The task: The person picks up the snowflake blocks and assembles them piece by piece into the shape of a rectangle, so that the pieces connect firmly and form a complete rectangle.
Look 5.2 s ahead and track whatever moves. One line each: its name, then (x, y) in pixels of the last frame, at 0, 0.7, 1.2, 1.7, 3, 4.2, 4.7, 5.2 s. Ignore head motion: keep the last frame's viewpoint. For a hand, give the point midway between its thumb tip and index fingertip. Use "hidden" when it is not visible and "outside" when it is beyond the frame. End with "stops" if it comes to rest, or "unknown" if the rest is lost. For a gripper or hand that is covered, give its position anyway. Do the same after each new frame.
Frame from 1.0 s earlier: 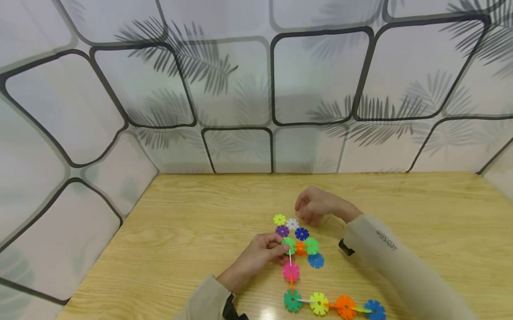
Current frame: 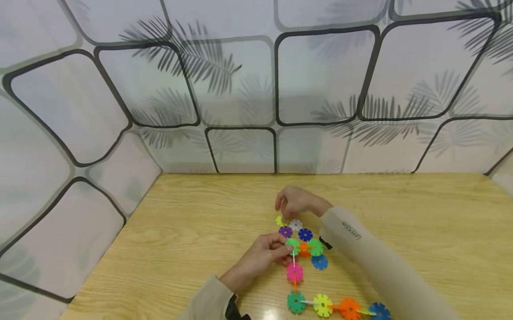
small yellow snowflake block: (282, 220) (282, 215) (298, 206) (305, 211) (326, 230) (322, 242) stops
right hand: (280, 216) (284, 214) (296, 205) (303, 210) (325, 227) (327, 241) (327, 240) (324, 244)

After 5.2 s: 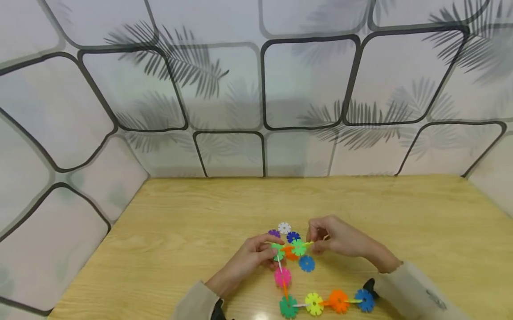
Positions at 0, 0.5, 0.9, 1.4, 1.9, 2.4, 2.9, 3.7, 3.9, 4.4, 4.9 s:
multicolored snowflake block assembly: (283, 282) (274, 282) (274, 282) (274, 285) (273, 284) (272, 282) (272, 281) (269, 277) (268, 276) (266, 274) (267, 273)
small yellow snowflake block: (308, 244) (305, 251) (306, 249) (303, 253) (302, 250) (301, 248) (299, 246) (298, 245) (297, 244) (293, 240) (291, 236)
white snowflake block: (285, 228) (285, 228) (285, 228) (285, 228) (285, 228) (283, 228) (282, 228) (284, 221) (287, 220) (297, 220) (307, 229)
right hand: (311, 246) (309, 242) (306, 227) (294, 225) (285, 221) (284, 227) (283, 229) (285, 222) (286, 219) (296, 216) (304, 225)

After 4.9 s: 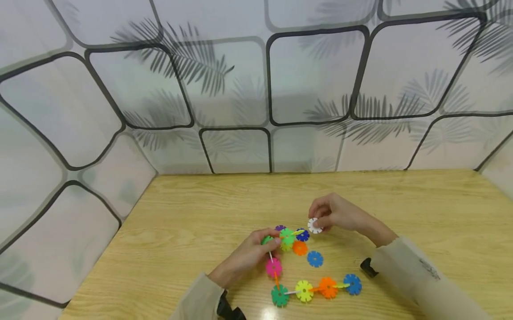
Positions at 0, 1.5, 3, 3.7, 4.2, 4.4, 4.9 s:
small yellow snowflake block: (298, 233) (299, 238) (299, 240) (302, 245) stops
white snowflake block: (315, 226) (310, 236) (310, 239) (312, 245) stops
right hand: (312, 222) (309, 232) (307, 222) (303, 229) stops

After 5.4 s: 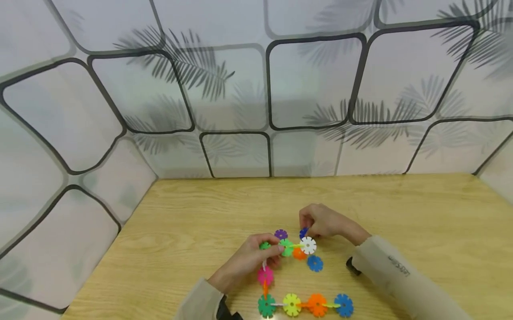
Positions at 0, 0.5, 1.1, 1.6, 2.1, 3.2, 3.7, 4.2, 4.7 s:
multicolored snowflake block assembly: (265, 277) (265, 276) (266, 275) (264, 273) (264, 274) (264, 272) (264, 273) (265, 272) (260, 268)
small yellow snowflake block: (297, 246) (295, 243) (293, 240) (292, 241) (293, 244) (293, 240) (294, 240) (294, 239) (289, 237)
white snowflake block: (308, 245) (305, 241) (303, 238) (302, 239) (303, 244) (303, 241) (304, 240) (303, 238) (297, 236)
dark blue snowflake block: (304, 233) (310, 231) (315, 231) (317, 234) (316, 240) (312, 240) (312, 239) (313, 237) (309, 235)
left hand: (284, 248) (282, 247) (280, 245) (282, 238) (283, 239) (283, 235) (283, 235) (283, 235) (278, 233)
right hand: (305, 233) (308, 230) (313, 229) (317, 233) (316, 241) (313, 243) (313, 242) (314, 240) (318, 240)

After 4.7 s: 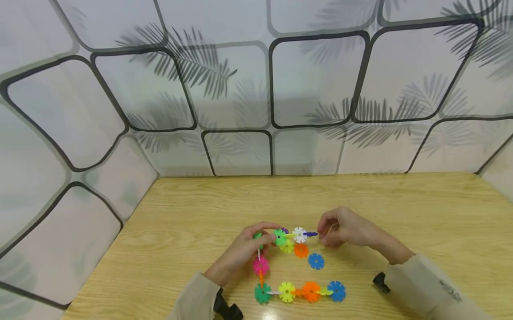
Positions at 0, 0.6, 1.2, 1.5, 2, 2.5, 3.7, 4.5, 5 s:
light blue snowflake block: (317, 261) (317, 261) (315, 260) (315, 260) (320, 253) (321, 247) (323, 229) stops
right hand: (319, 239) (319, 253) (315, 260) (315, 261) (317, 251) (317, 245) (320, 225) stops

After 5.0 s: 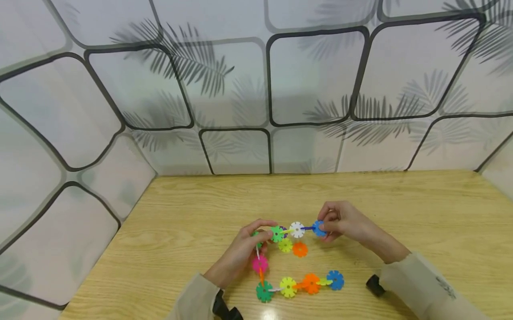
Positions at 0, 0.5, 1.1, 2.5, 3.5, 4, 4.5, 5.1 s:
multicolored snowflake block assembly: (261, 264) (263, 267) (282, 296) (287, 295) (281, 294) (279, 290) (279, 291) (280, 295)
small yellow snowflake block: (287, 232) (290, 232) (292, 245) (287, 281) (281, 280) (279, 277) (280, 278) (280, 281)
white snowflake block: (297, 229) (299, 229) (300, 238) (287, 267) (282, 265) (280, 262) (281, 264) (281, 267)
dark blue snowflake block: (308, 228) (310, 228) (306, 230) (288, 254) (281, 253) stops
light blue snowflake block: (320, 228) (321, 227) (314, 221) (288, 242) (282, 241) (281, 238) (282, 239) (283, 244)
orange snowflake block: (300, 249) (300, 249) (300, 249) (300, 249) (300, 249) (299, 250) (303, 246) (305, 238)
left hand: (276, 228) (278, 230) (285, 251) (286, 248) (283, 253) (282, 251) (283, 249) (285, 245)
right hand: (318, 225) (318, 223) (309, 217) (305, 223) (303, 242) (301, 250) (305, 244) (304, 236)

